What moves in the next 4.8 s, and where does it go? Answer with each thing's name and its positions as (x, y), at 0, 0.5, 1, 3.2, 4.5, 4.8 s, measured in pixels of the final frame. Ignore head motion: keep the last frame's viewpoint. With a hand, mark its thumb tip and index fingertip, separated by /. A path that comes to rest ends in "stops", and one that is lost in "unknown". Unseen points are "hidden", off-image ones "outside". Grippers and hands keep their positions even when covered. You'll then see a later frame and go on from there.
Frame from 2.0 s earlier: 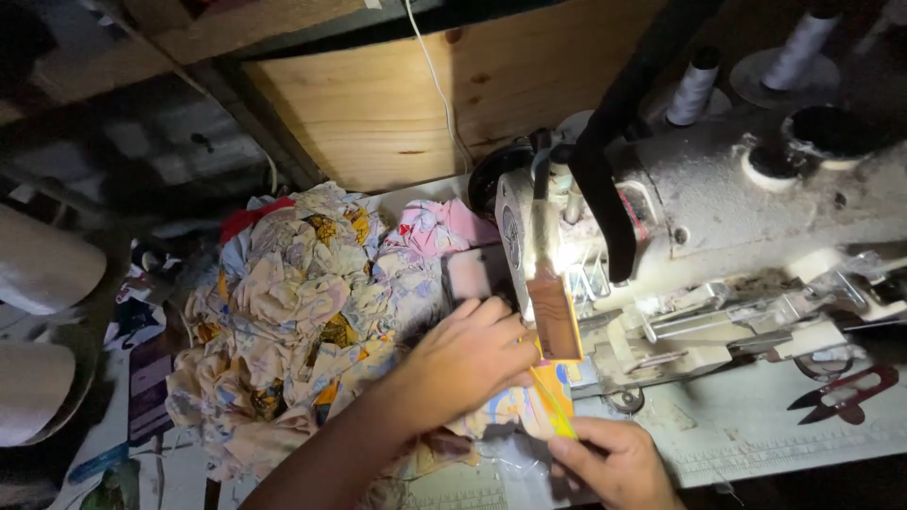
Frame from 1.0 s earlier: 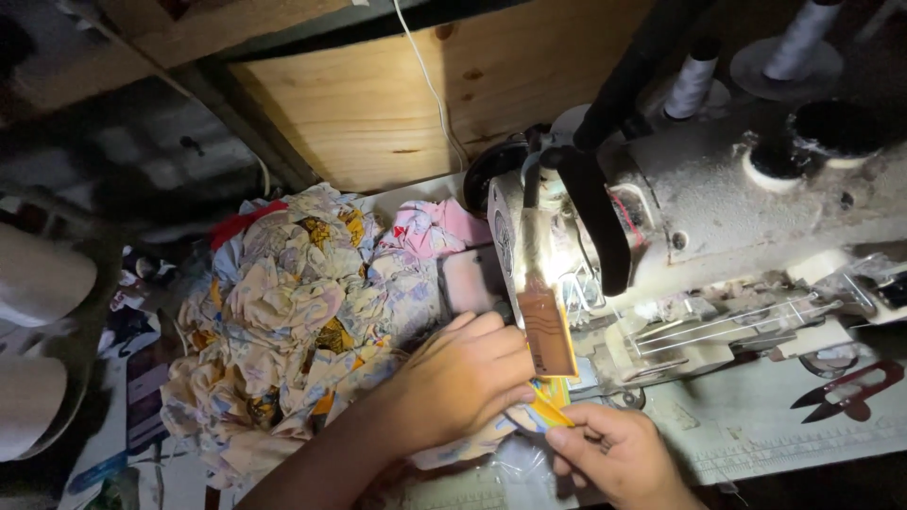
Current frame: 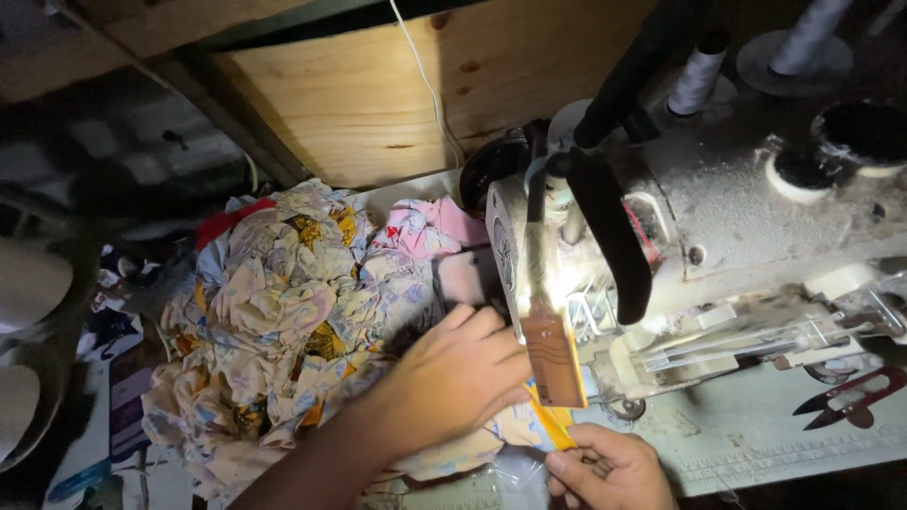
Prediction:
peach printed garment with orange cuffs: (461, 450) (389, 408) (386, 408) (435, 442) (380, 404) (390, 414)
red thread snips: (853, 397) (853, 397) (853, 397) (853, 397) (520, 445) (546, 407)
left hand: (531, 395)/(514, 386) (554, 442)/(539, 443) (565, 429)/(538, 448) (470, 253)/(469, 235) (460, 444)/(458, 456) (468, 458)/(470, 463)
right hand: (552, 466)/(550, 443) (565, 440)/(547, 423) (565, 440)/(548, 417) outside/(903, 413) (520, 446)/(522, 401) (535, 397)/(539, 434)

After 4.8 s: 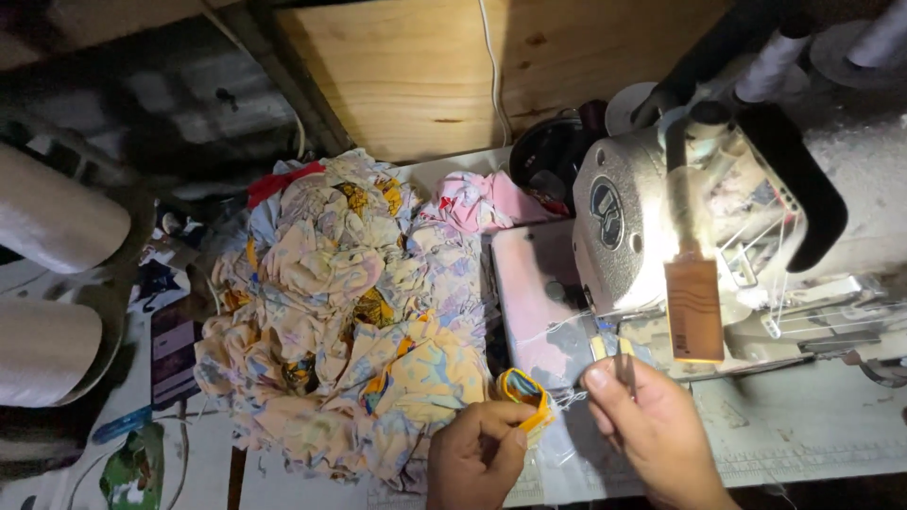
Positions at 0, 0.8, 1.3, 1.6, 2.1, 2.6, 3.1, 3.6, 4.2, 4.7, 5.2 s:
peach printed garment with orange cuffs: (442, 380) (435, 385) (441, 385) (436, 390) (433, 389) (442, 391) (444, 395) (443, 389) (427, 400) outside (471, 427)
red thread snips: (624, 375) (621, 416) (585, 442) (575, 434) (628, 432) (605, 459) (611, 454) (702, 427) (769, 431) stops
left hand: (521, 428)/(521, 433) (538, 419)/(505, 440) (545, 452)/(529, 453) (553, 466)/(529, 466) (524, 412)/(519, 422) (537, 447)/(567, 412) (549, 463)/(533, 473) (566, 493)/(563, 454) (504, 463)/(522, 414) outside (446, 438)/(438, 479)
right hand: (592, 372)/(593, 409) (586, 435)/(596, 365) (569, 445)/(583, 416) (572, 439)/(576, 419) (595, 428)/(592, 448) (597, 462)/(624, 444) (603, 456)/(621, 438) (676, 420)/(702, 409) (533, 451)/(518, 448) outside/(456, 497) (559, 502)/(551, 501)

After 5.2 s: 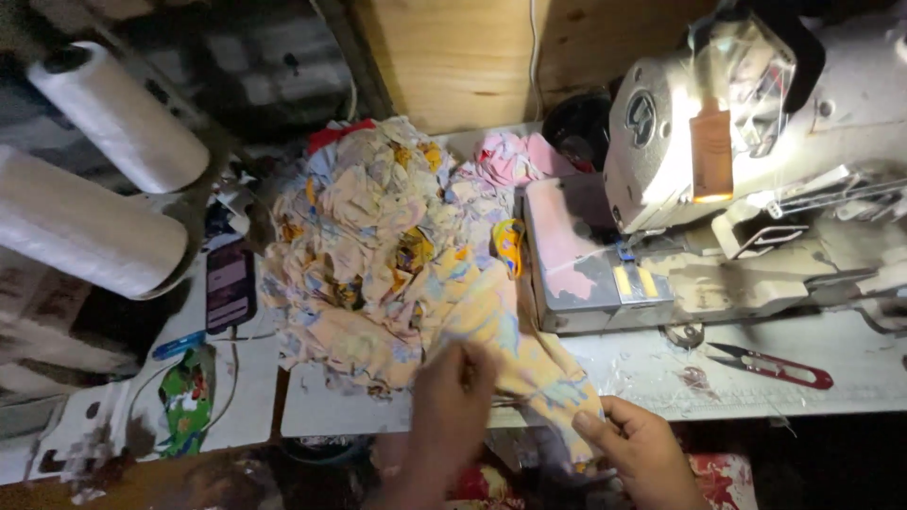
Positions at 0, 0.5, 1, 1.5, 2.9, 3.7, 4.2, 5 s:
peach printed garment with orange cuffs: (503, 347) (500, 368) (501, 328) (507, 339) (486, 336) (499, 333) (496, 332) (493, 326)
red thread snips: (777, 367) (777, 367) (759, 359) (651, 390) (761, 373) stops
left hand: (483, 346)/(474, 384) (522, 445)/(507, 437) (607, 393)/(610, 347) (611, 404)/(606, 367) (400, 284)/(407, 260) (551, 386)/(555, 406) (591, 434)/(591, 412) (552, 418)/(558, 392)
right hand: (579, 419)/(571, 422) (734, 378)/(740, 357) (762, 385)/(755, 358) (643, 396)/(647, 374) (648, 466)/(649, 458) (634, 394)/(616, 418) (594, 433)/(591, 449) (600, 464)/(587, 422)

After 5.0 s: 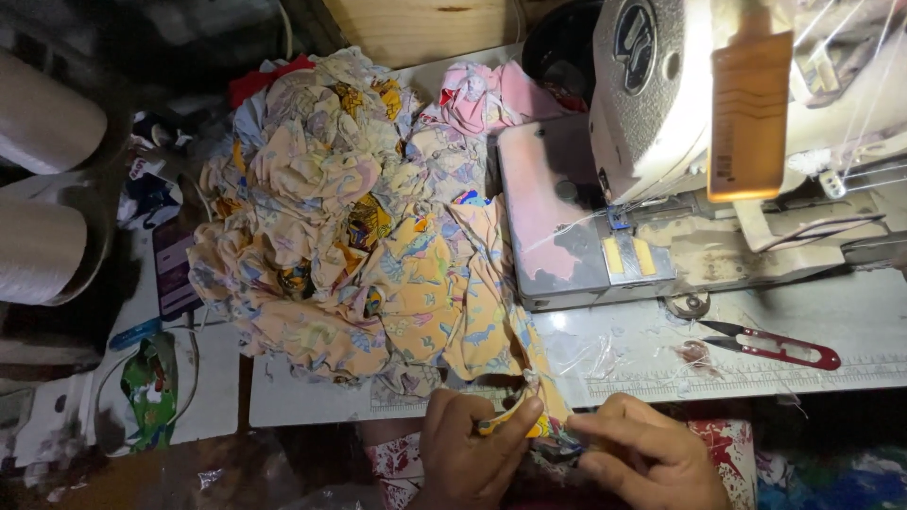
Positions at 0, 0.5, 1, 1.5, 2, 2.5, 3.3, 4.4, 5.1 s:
peach printed garment with orange cuffs: (461, 312) (459, 311) (464, 319) (556, 300) (541, 294) (548, 288) (533, 263) (528, 274) (530, 293)
red thread snips: (774, 346) (774, 346) (774, 346) (774, 346) (774, 346) (774, 346) (724, 301) (843, 333) (843, 333)
left hand: (527, 420)/(533, 395) (541, 428)/(555, 406) (547, 424)/(551, 415) (590, 203)/(570, 200) (620, 180)/(600, 151) (595, 168)/(605, 152) (590, 191)/(596, 182) (580, 191)/(587, 185) (461, 344)/(480, 357)
right hand: (583, 463)/(570, 416) (592, 428)/(576, 398) (632, 436)/(618, 399) (618, 297)/(608, 333) (621, 311)/(605, 328) (631, 314)/(613, 329) (697, 260)/(686, 242) (633, 259)/(614, 259) (609, 336)/(596, 346)

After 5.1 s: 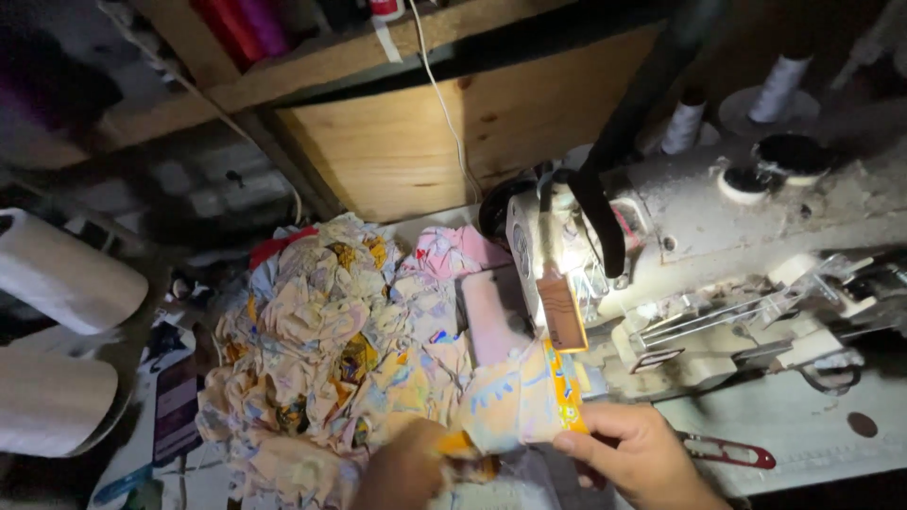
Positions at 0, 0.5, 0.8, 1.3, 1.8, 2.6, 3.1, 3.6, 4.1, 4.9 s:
peach printed garment with orange cuffs: (496, 404) (445, 375) (442, 370) (437, 371) (445, 364) (450, 350) (491, 414) (493, 409) (445, 375) (506, 411)
left hand: (441, 455)/(458, 468) (569, 395)/(582, 380) (559, 380)/(559, 383) (562, 384)/(557, 379) (548, 403)/(533, 382) (539, 375)/(531, 381) (542, 355)/(532, 356) (531, 350)/(540, 343) (546, 375)/(549, 369) (544, 370)/(526, 361)
right hand: (560, 440)/(553, 450) (562, 442)/(557, 437) (566, 435)/(561, 396) (557, 418)/(548, 401) (560, 453)/(558, 436) (557, 424)/(551, 395) (561, 415)/(552, 385) (563, 406)/(550, 388) (560, 442)/(563, 434) (557, 444)/(557, 428)

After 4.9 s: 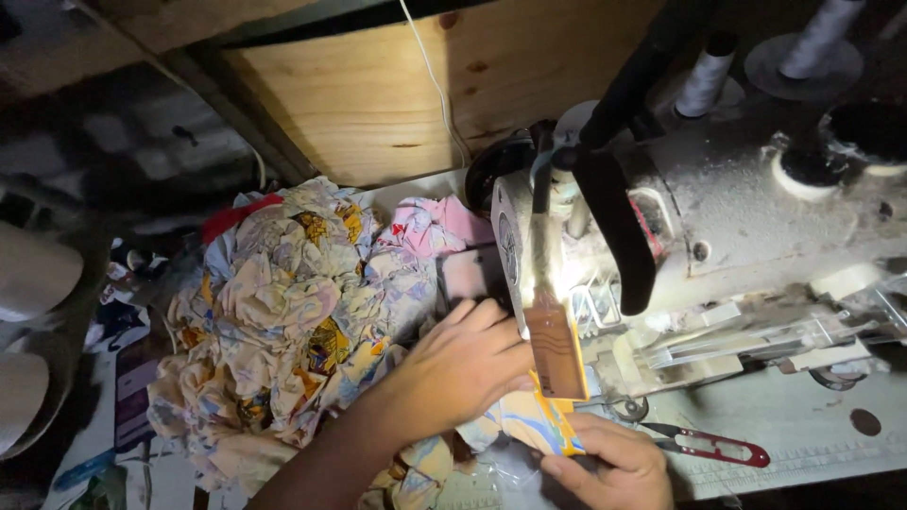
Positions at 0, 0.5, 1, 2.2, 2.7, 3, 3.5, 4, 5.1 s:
peach printed garment with orange cuffs: (489, 425) (419, 386) (410, 388) (416, 399) (402, 399) (400, 395) (424, 396) (372, 391) (402, 416)
red thread snips: (710, 445) (710, 445) (710, 445) (710, 445) (710, 445) (710, 445) (690, 454) (733, 402) (561, 446)
left hand: (532, 382)/(512, 371) (534, 432)/(524, 409) (540, 412)/(528, 415) (547, 396)/(531, 401) (516, 324)/(515, 303) (524, 327)/(513, 331) (420, 271)/(416, 277) (467, 394)/(454, 405) (487, 472)/(478, 488)
right hand: (544, 460)/(545, 441) (536, 467)/(545, 446) (544, 449)/(551, 428) (566, 415)/(566, 397) unknown

